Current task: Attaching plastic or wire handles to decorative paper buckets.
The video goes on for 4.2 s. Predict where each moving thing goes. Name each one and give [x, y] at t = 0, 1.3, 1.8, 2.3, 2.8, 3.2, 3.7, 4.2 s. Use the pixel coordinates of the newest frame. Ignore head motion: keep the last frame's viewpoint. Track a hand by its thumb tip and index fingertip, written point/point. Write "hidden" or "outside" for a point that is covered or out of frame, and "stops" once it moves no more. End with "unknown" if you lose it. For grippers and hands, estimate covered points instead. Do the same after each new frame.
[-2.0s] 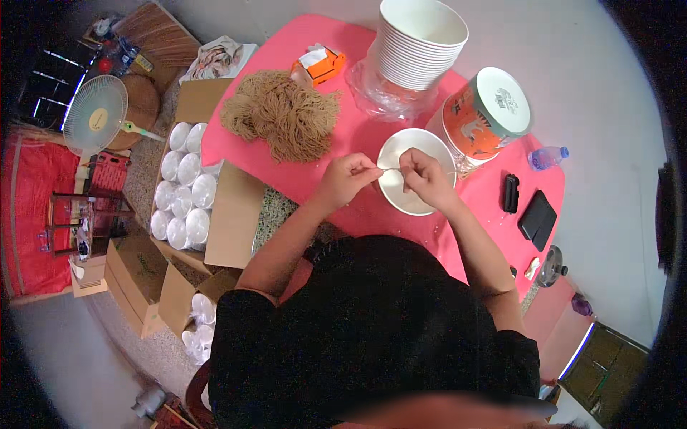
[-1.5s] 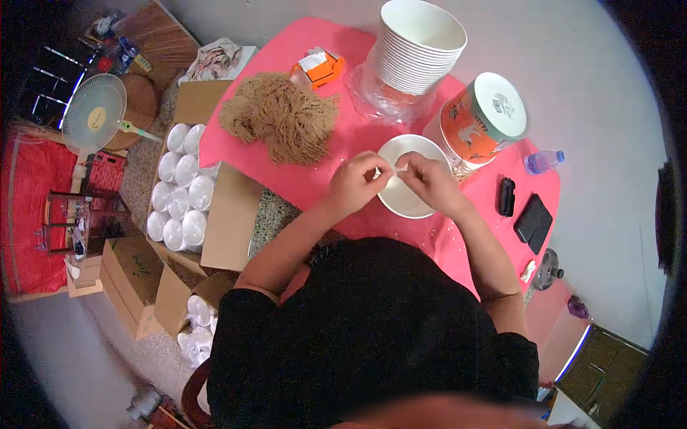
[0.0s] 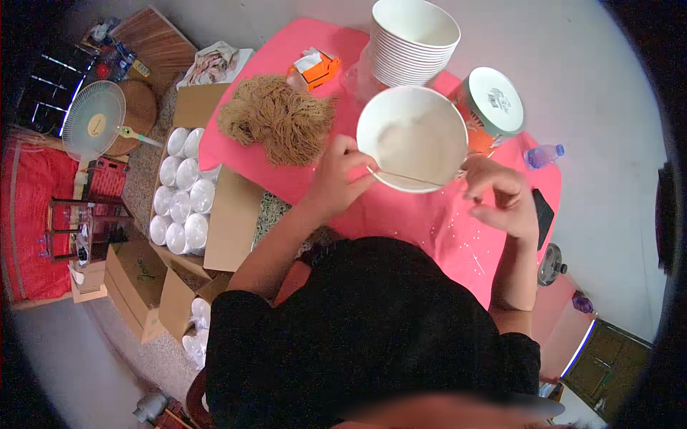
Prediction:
orange printed paper bucket: [412, 139] [526, 95] [484, 111] stops
orange printed paper bucket: [415, 29] [415, 29] [415, 29] [415, 29] [415, 22] outside [395, 130] [416, 139]
left hand: [373, 178]/[374, 169] [484, 136]/[480, 65] [455, 134]/[450, 91] [338, 133]/[338, 130] [324, 127]/[322, 126] [334, 119]/[334, 117] [329, 120]/[328, 116] [396, 157]/[392, 154]
right hand: [471, 210]/[473, 200] [582, 98]/[571, 101] [519, 103]/[517, 113] [435, 62]/[430, 46] [411, 40]/[421, 38] outside [433, 137]/[426, 128] [414, 161]/[413, 147]

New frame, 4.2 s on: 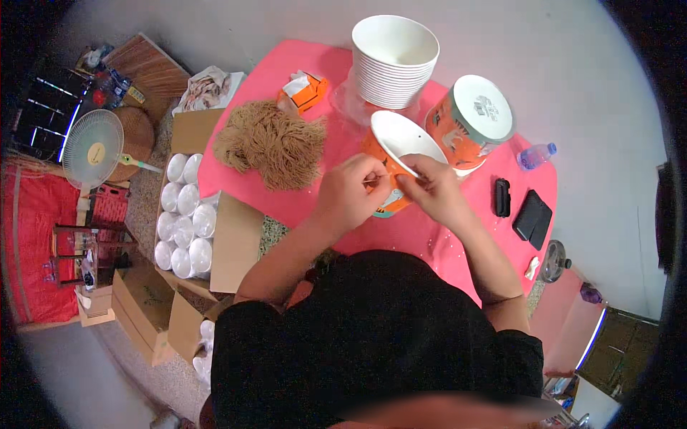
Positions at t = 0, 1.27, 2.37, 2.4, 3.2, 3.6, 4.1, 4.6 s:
orange printed paper bucket: [403, 159] [395, 160] [399, 193] [400, 194] [389, 190] [409, 190] [411, 194] [413, 195]
piece of brown twine: [384, 178] [375, 205] [366, 214] [367, 214] [352, 214] [368, 225] [377, 216] [384, 230]
left hand: [385, 178]/[380, 176] [366, 208]/[366, 196] [370, 223]/[370, 211] [370, 223]/[370, 212] [347, 213]/[354, 200] [344, 229]/[354, 225] [374, 210]/[373, 210] [388, 197]/[391, 202]
right hand: [403, 179]/[401, 166] [392, 208]/[386, 199] [405, 198]/[396, 187] [402, 200]/[390, 185] [494, 189]/[493, 188] [499, 188]/[499, 185] [454, 220]/[450, 207] [432, 230]/[434, 226]

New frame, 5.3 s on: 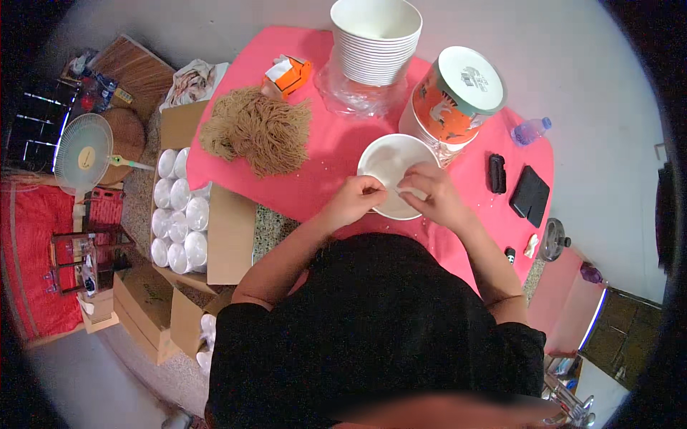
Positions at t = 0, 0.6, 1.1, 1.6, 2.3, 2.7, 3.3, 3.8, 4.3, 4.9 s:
piece of brown twine: [391, 191] [394, 197] [385, 197] [386, 200] [382, 198] [381, 198] [385, 193] [388, 193] [385, 191] [378, 149]
left hand: [385, 195]/[384, 196] [380, 200]/[378, 198] [386, 203]/[387, 202] [380, 196]/[378, 194] [371, 191]/[375, 192] [374, 190]/[378, 191] [379, 195]/[380, 190] [386, 194]/[384, 189] [376, 199]/[374, 195] [366, 184]/[368, 176]
right hand: [406, 192]/[406, 185] [415, 196]/[418, 190] [392, 196]/[394, 189] [387, 195]/[387, 200] [384, 194]/[383, 193] [387, 193]/[387, 194] [388, 193]/[391, 194] [395, 191]/[398, 192] [395, 186]/[397, 189] [396, 136]/[392, 146]

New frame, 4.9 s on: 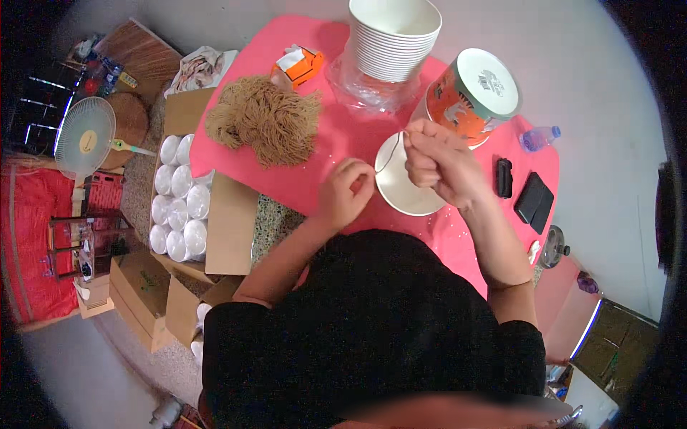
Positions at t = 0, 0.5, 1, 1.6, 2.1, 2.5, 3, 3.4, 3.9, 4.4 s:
orange printed paper bucket: [411, 174] [411, 174] [411, 174] [411, 174] [416, 173] [392, 159] [413, 159] [419, 158] stops
piece of brown twine: [395, 147] [407, 141] [401, 147] [392, 175] [385, 181] [376, 156] [406, 149] [413, 147] stops
left hand: [375, 181]/[378, 173] [379, 206]/[382, 220] [402, 176]/[409, 177] [384, 198]/[389, 207] [391, 209]/[387, 199] [359, 148]/[358, 139] [370, 202]/[377, 192] stops
right hand: [414, 135]/[409, 144] [429, 96]/[432, 113] [418, 98]/[413, 104] [414, 177]/[400, 160] [418, 184]/[418, 183] [401, 180]/[404, 176] [413, 186]/[418, 183] [411, 198]/[413, 191] stops

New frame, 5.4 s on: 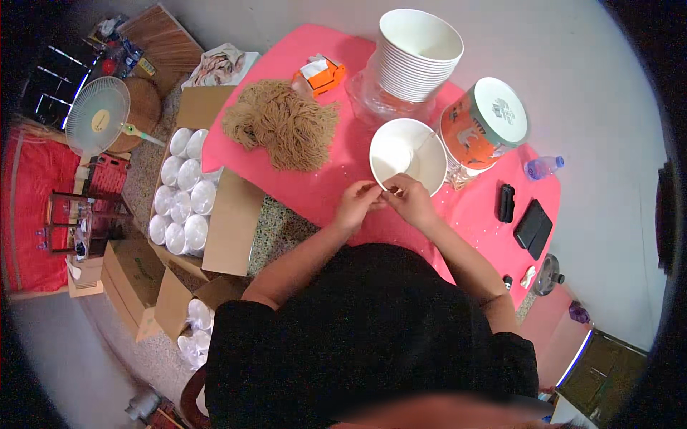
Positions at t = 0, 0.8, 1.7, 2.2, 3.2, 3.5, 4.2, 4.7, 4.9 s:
piece of brown twine: [399, 177] [390, 167] [402, 172] [389, 174] [389, 174] [394, 167] [389, 180] stops
left hand: [378, 188]/[380, 184] [379, 172]/[385, 178] [382, 182]/[384, 183] [385, 182]/[385, 179] [380, 178]/[379, 178] [379, 178]/[380, 180] [380, 183]/[382, 181] [379, 178]/[378, 175] [377, 179]/[376, 178]
right hand: [386, 195]/[386, 188] [391, 174]/[387, 169] [415, 175]/[417, 169] [394, 177]/[397, 172] [388, 181]/[390, 181] [391, 183]/[391, 180] [393, 184]/[395, 186] stops

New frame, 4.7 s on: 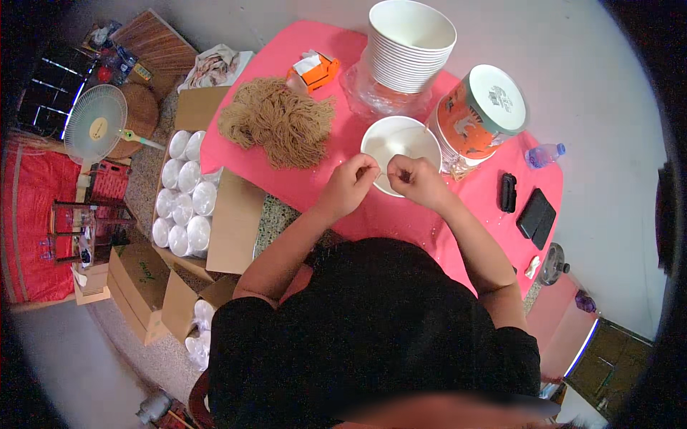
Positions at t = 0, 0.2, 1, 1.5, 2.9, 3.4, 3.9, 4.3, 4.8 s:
orange printed paper bucket: [400, 156] [400, 156] [400, 156] [423, 184] [493, 106] [482, 112] stops
orange printed paper bucket: [412, 29] [412, 29] [412, 29] [412, 29] [412, 29] [412, 29] [414, 25] [386, 32] [400, 180]
piece of brown twine: [384, 174] [383, 173] [385, 172] [407, 152] hidden hidden hidden hidden hidden
left hand: [377, 171]/[375, 168] [374, 172]/[374, 171] [381, 179]/[379, 176] [373, 190]/[369, 188] [481, 133]/[461, 67] [428, 121]/[421, 97] [413, 91]/[399, 49] [397, 146]/[398, 119] [327, 152]/[328, 149]
right hand: [395, 178]/[396, 176] [395, 179]/[395, 177] [399, 174]/[400, 167] [454, 95]/[455, 91] [532, 98]/[525, 126] [449, 63]/[446, 46] [411, 43]/[411, 39] [472, 42]/[472, 38] [425, 182]/[423, 180]

